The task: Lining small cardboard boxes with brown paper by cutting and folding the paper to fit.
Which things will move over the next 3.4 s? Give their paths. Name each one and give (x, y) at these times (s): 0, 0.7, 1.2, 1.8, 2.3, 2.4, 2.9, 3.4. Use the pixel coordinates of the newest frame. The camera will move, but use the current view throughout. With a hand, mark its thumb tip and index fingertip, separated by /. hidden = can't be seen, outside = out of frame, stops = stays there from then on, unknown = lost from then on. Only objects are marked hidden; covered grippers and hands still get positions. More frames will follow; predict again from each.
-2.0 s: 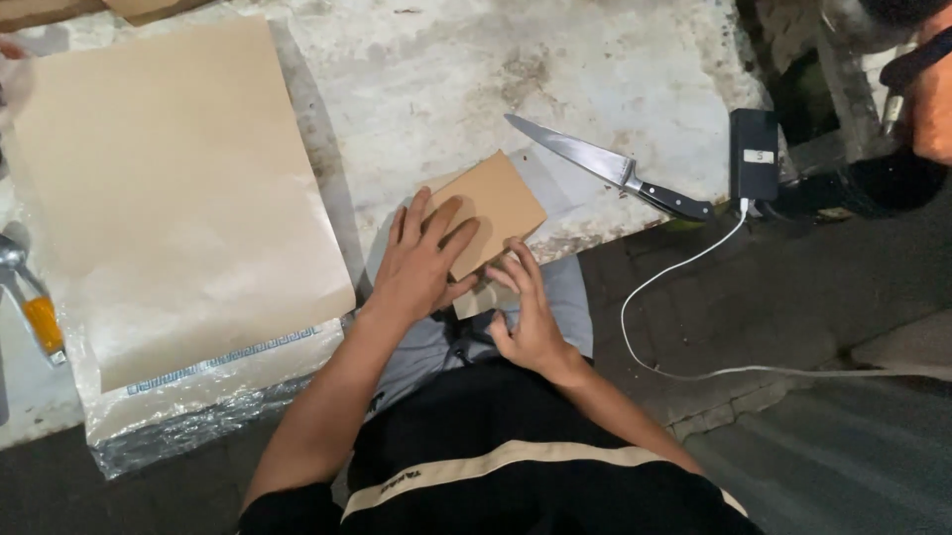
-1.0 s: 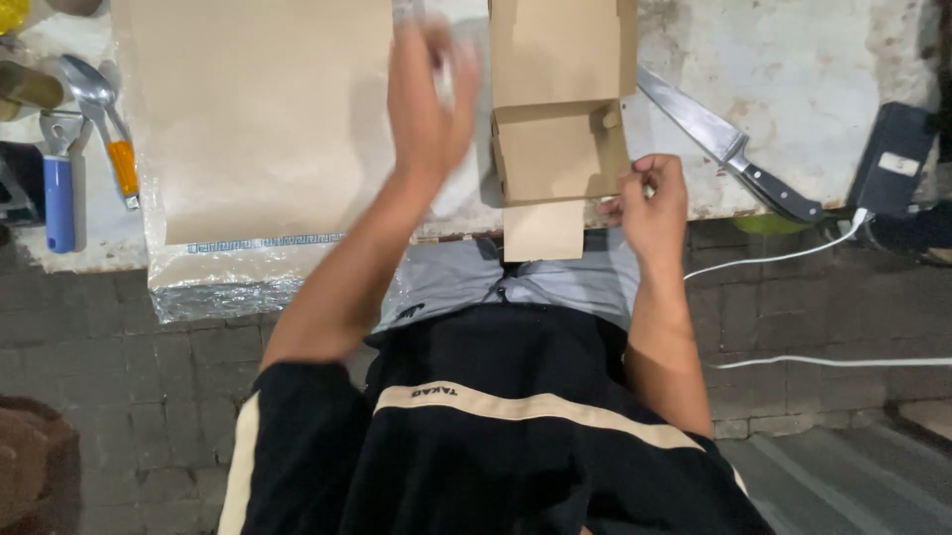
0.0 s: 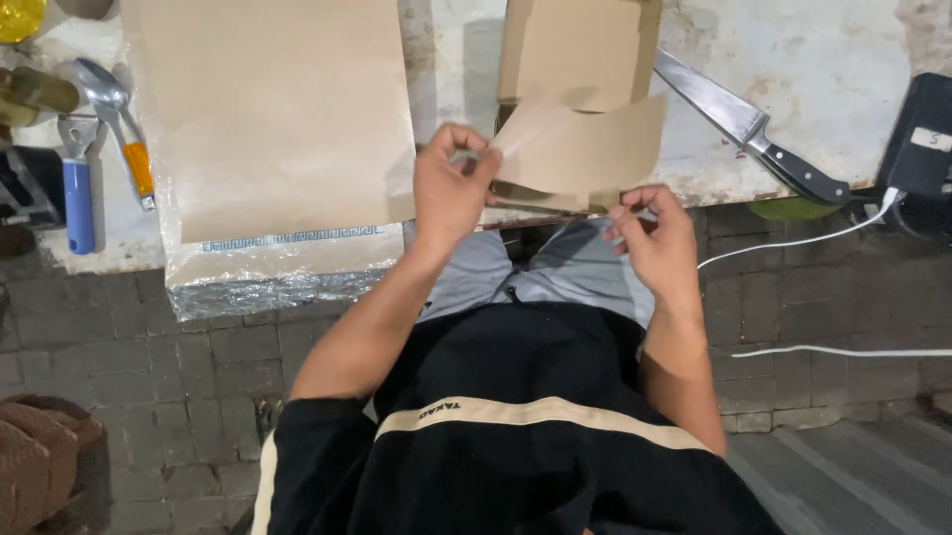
small cardboard box: (577, 92) (577, 92) (577, 92) (565, 128) (569, 176) stops
small brown paper liner: (577, 149) (562, 168) (554, 164) (559, 164) hidden hidden hidden hidden
left hand: (495, 152)/(484, 147) (521, 214)/(499, 185) (525, 182)/(511, 141) (503, 114)/(513, 42) (500, 221)/(538, 189) (513, 238)/(537, 189) (516, 229)/(530, 190) (536, 226)/(534, 185)
right hand: (621, 209)/(629, 202) (612, 181)/(616, 181) (601, 194)/(626, 165) (530, 242)/(568, 181) (607, 266)/(621, 271) (614, 270)/(646, 259) (593, 224)/(640, 210) (594, 221)/(621, 228)

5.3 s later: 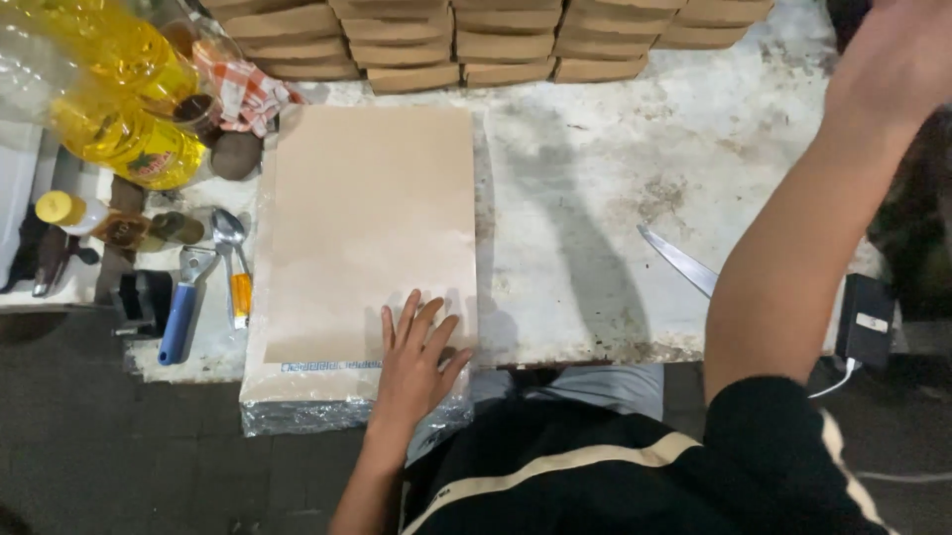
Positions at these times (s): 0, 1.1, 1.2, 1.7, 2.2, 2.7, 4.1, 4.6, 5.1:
large brown paper sheet: (375, 232) (563, 304) (615, 370) (552, 255) (598, 227) (597, 235) (591, 252) (601, 256) (628, 263)
left hand: (469, 354)/(458, 324) (595, 372)/(601, 355) (597, 356)/(604, 341) (587, 218)/(596, 212) (603, 173)/(612, 171) (587, 289)/(597, 284) (581, 312)/(585, 303) (576, 314)/(587, 305) (577, 316)/(572, 316)
right hand: (934, 19)/(917, 15) (601, 361)/(652, 251) (625, 330)/(656, 255) (633, 277)/(645, 250) (657, 274)/(690, 255) (636, 332)/(639, 325) (661, 306)/(698, 281) (660, 327)/(697, 298) (659, 336)/(673, 317)

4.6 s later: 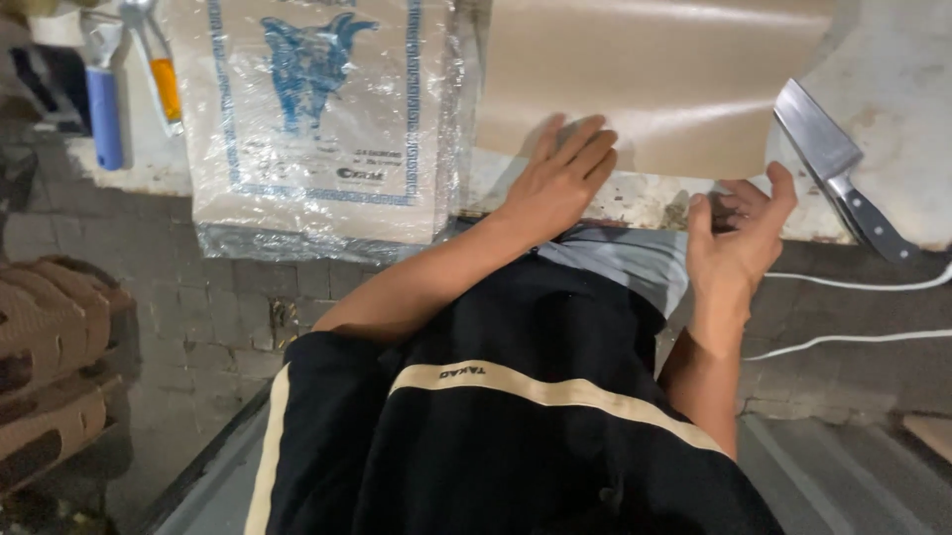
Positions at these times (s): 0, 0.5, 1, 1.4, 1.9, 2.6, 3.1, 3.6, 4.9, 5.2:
large brown paper sheet: (643, 86) (673, 105) (639, 91) (630, 94) (650, 85) (647, 111) (625, 83) (606, 75) (589, 127) (589, 124)
black-handled kitchen knife: (833, 160) (833, 160) (833, 160) (833, 160) (833, 160) (833, 160) (833, 160) (833, 160) (647, 325) (647, 318)
left hand: (593, 166)/(611, 156) (596, 168)/(589, 167) (543, 113)/(546, 135) (615, 87)/(709, 50) (603, 74)/(727, 13) outside (704, 97)/(742, 67) (710, 3)/outside (615, 235)/(634, 191) (614, 235)/(631, 187)
right hand: (703, 200)/(773, 167) (692, 218)/(723, 193) (637, 126)/(684, 66) (636, 127)/(683, 65) (645, 135)/(685, 75) (657, 225)/(711, 173) (601, 226)/(671, 181) (719, 290)/(801, 266) (638, 379)/(657, 370) (638, 373)/(657, 363)

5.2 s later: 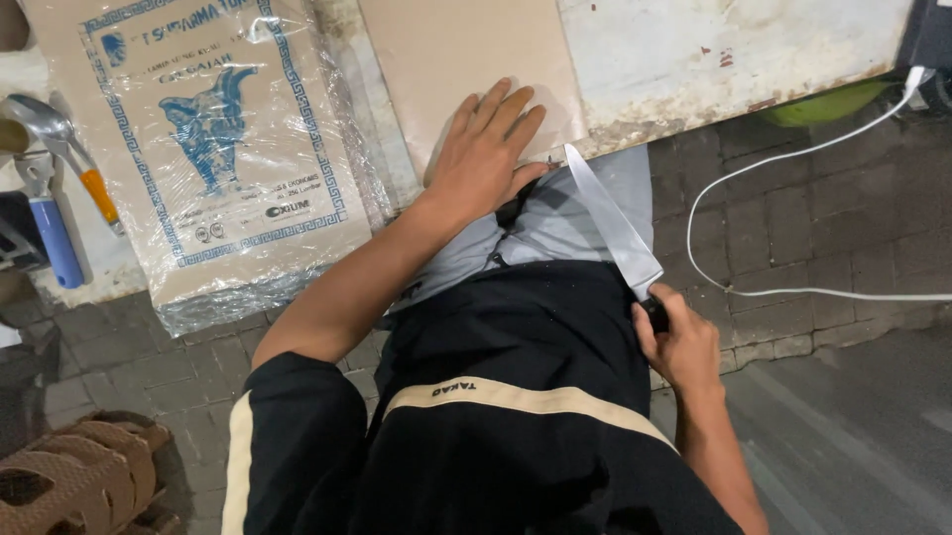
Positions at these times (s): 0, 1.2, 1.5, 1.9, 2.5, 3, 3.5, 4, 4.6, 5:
large brown paper sheet: (472, 67) (475, 35) (484, 46) (488, 85) (489, 75) (491, 82) (496, 72) (498, 70) (498, 73) (507, 114)
black-handled kitchen knife: (628, 250) (606, 174) (605, 175) (610, 210) (646, 168) (641, 216) (617, 185) (619, 162) (610, 126) (606, 156)
left hand: (546, 167)/(538, 112) (585, 99)/(567, 19) (590, 115)/(573, 38) (574, 78)/(554, 5) (568, 82)/(550, 9) (548, 62)/(557, 17) (548, 43)/(567, 23) (553, 115)/(579, 56) (569, 52)/outside (582, 67)/(599, 1)
right hand: (639, 308)/(653, 290) (594, 236)/(613, 204) (595, 241)/(615, 210) (599, 270)/(618, 239) (634, 244)/(653, 215) (639, 293)/(653, 266) (615, 256)/(628, 224) (601, 226)/(615, 193) (596, 207)/(612, 170) (579, 233)/(602, 201)

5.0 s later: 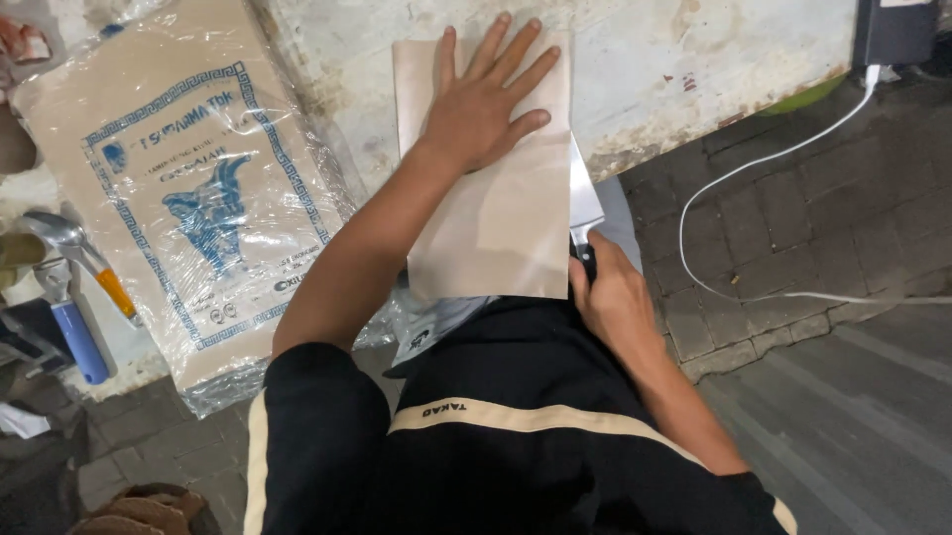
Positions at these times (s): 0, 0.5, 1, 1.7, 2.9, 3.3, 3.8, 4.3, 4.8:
large brown paper sheet: (486, 166) (486, 167) (483, 162) (424, 56) outside (357, 23) (403, 21) (500, 114) (501, 114)
black-handled kitchen knife: (585, 201) (578, 170) (571, 142) outside outside stops
left hand: (550, 117)/(557, 54) (548, 114)/(559, 53) (548, 116)/(556, 55) outside (362, 105)/(308, 48) (315, 145)/(330, 150) (351, 139)/(355, 152) (393, 124)/(343, 124) (433, 179)/(442, 173)
right hand: (573, 266)/(590, 232) (553, 237)/(568, 234) (565, 212)/(582, 210) (701, 63)/(716, 30) (489, 85)/(526, 13) (515, 44)/outside outside (587, 80)/(598, 51) (589, 150)/(564, 129)

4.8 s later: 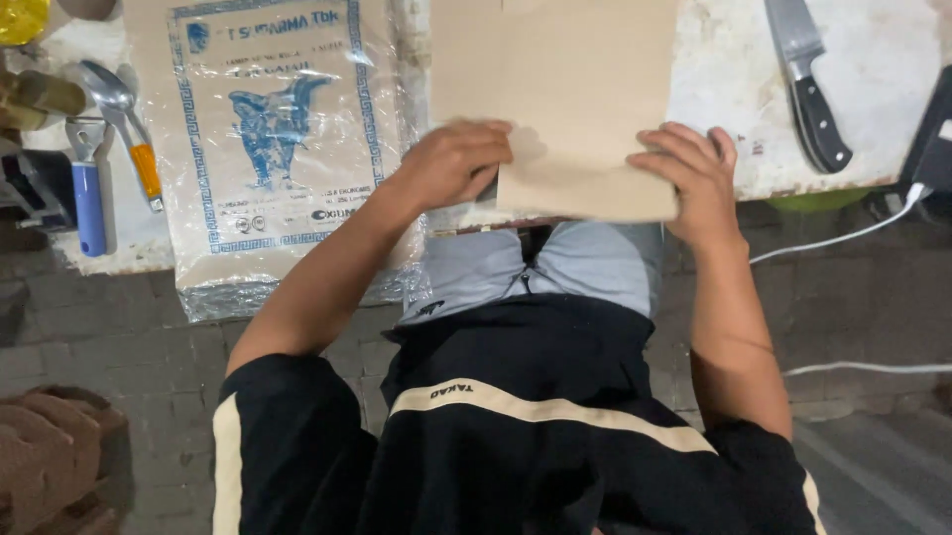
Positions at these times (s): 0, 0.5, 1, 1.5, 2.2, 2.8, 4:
large brown paper sheet: (583, 126) (589, 111) (583, 103) (578, 107) (577, 97) (582, 88) (556, 126)
left hand: (499, 165)/(511, 162) (505, 119)/(493, 141) (513, 119)/(487, 136) (509, 110)/(482, 141) (533, 130)/(536, 91) (530, 144)/(531, 87) (522, 100)/(542, 26)
right hand: (648, 186)/(634, 159) (641, 134)/(666, 151) (635, 127)/(662, 151) (635, 119)/(674, 140) (565, 118)/(580, 82) (703, 120)/(757, 68) (638, 184)/(636, 168)

